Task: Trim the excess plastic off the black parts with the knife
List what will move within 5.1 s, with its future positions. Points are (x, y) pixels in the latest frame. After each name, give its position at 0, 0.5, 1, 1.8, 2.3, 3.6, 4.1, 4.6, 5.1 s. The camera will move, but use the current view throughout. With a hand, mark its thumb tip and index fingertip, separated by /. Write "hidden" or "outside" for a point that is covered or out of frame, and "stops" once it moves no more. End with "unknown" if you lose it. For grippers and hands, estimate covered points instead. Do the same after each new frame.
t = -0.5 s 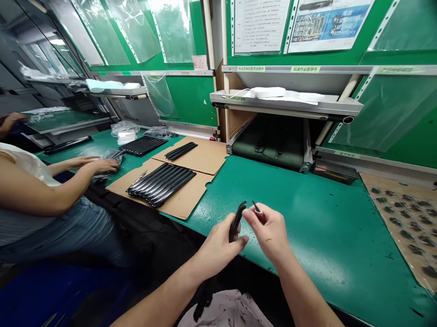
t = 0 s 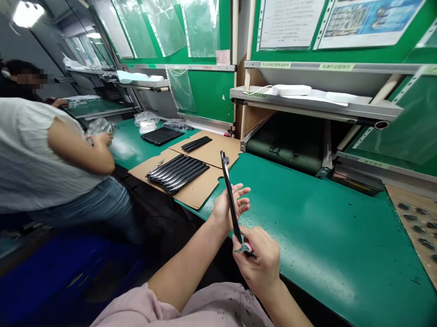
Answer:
long black plastic part: (232, 203) (226, 195) (229, 197) (239, 213) (245, 219) (224, 182) (238, 187) (229, 200) (240, 214)
pink-handled craft knife: (250, 249) (259, 238) (262, 249) (264, 221) (301, 192) (275, 237) (272, 242) (286, 239) (303, 236)
left hand: (232, 180)/(238, 181) (227, 173)/(233, 181) (229, 173)/(236, 182) (242, 182)/(245, 195) (249, 193)/(255, 208) (232, 192)/(238, 192) (245, 199)/(248, 198) (239, 188)/(242, 195) (253, 217)/(252, 219)
right hand: (242, 238)/(237, 233) (223, 249)/(241, 238) (229, 255)/(247, 256) (254, 217)/(254, 209) (287, 183)/(291, 176) (246, 230)/(254, 242) (244, 233)/(259, 251) unknown

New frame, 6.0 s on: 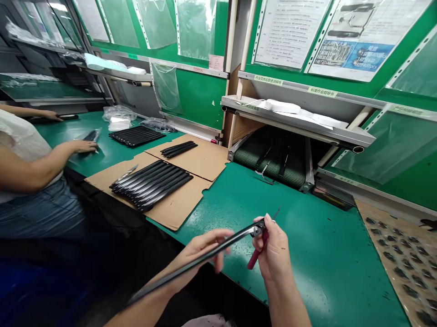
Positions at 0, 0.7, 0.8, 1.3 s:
long black plastic part: (203, 258) (201, 211) (203, 212) (208, 214)
pink-handled craft knife: (262, 243) (242, 261) (245, 260) (250, 254)
left hand: (222, 250)/(233, 236) (205, 198)/(209, 199) (207, 199)/(211, 200) (214, 201)/(217, 203)
right hand: (265, 215)/(255, 223) (220, 258)/(220, 259) (212, 263)/(223, 264) (207, 265)/(227, 265)

